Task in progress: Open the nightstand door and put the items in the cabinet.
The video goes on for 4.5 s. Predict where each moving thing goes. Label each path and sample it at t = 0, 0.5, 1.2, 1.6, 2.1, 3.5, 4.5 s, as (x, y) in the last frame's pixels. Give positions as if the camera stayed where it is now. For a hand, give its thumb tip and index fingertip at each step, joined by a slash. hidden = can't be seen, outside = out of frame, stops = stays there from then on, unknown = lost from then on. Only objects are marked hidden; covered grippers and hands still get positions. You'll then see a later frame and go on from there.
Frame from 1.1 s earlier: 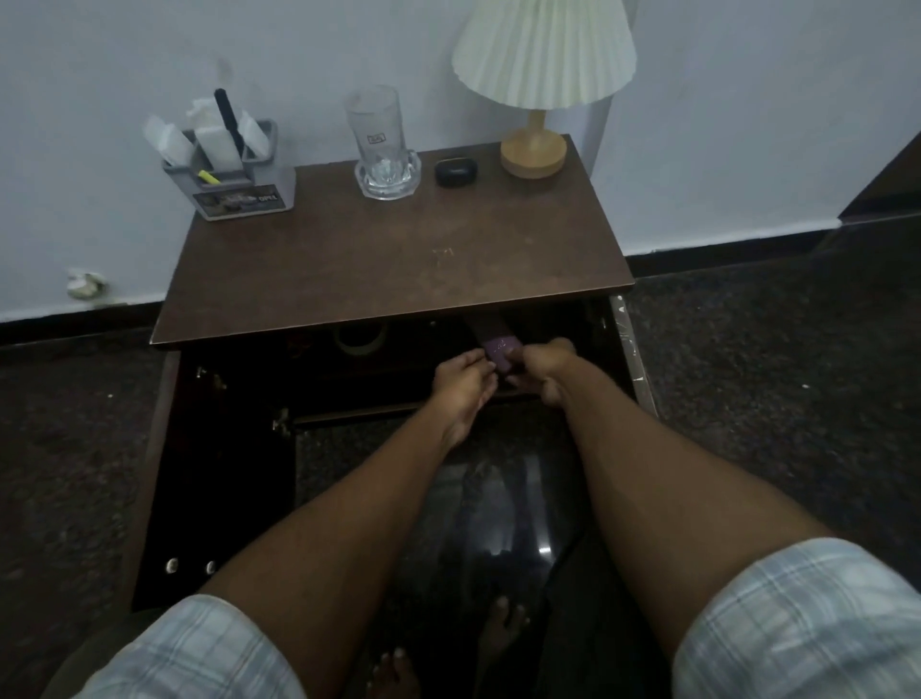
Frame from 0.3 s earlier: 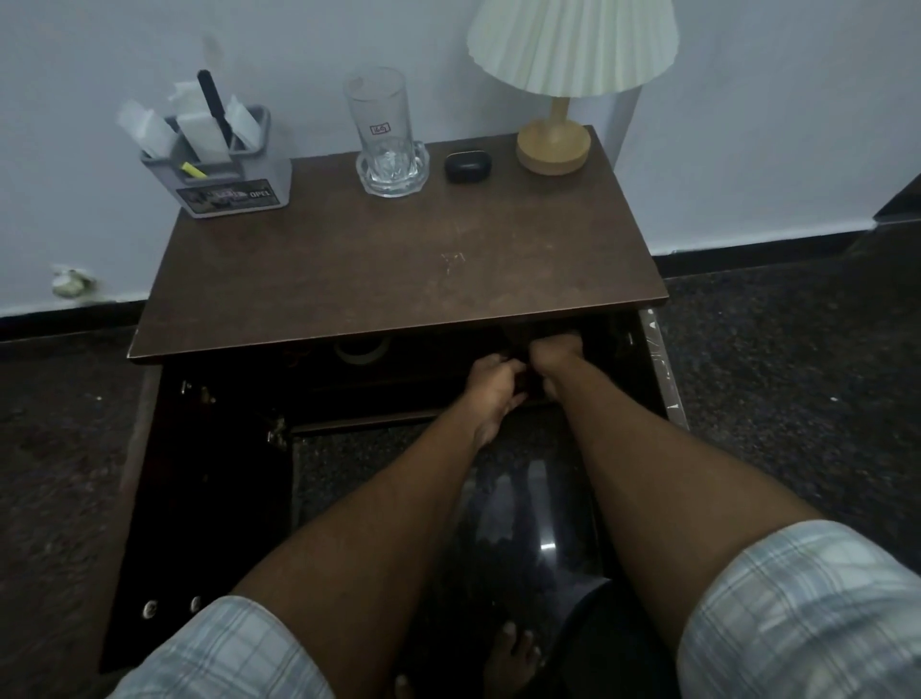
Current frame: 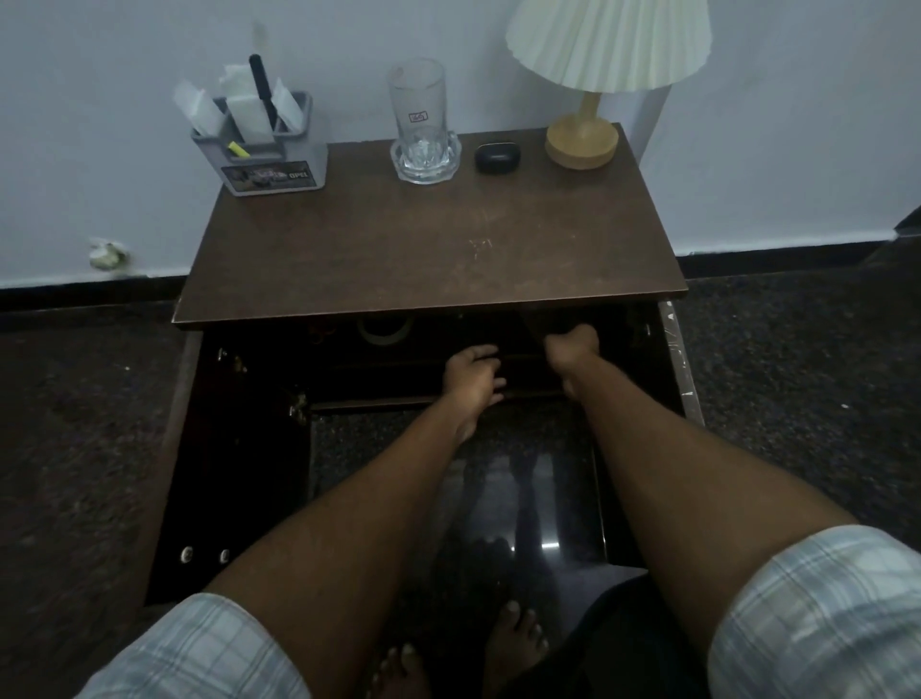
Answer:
dark brown left-hinged nightstand door: (233, 450) (233, 450) (235, 495) (235, 492) (260, 495) (335, 394) (336, 366)
dark brown right-hinged nightstand door: (658, 386) (658, 386) (641, 444) (640, 442) (625, 443) (559, 371) (557, 347)
left hand: (493, 363)/(497, 350) (410, 415)/(415, 402) (199, 572)/(133, 529) (191, 600)/(149, 560) (210, 596)/(199, 531) (384, 402)/(396, 411) (403, 336)/(398, 341)
right hand: (543, 338)/(555, 343) (551, 394)/(561, 366) (641, 508)/(714, 419) (642, 568)/(679, 475) (652, 575)/(650, 519) (477, 403)/(480, 427) (458, 334)/(463, 361)

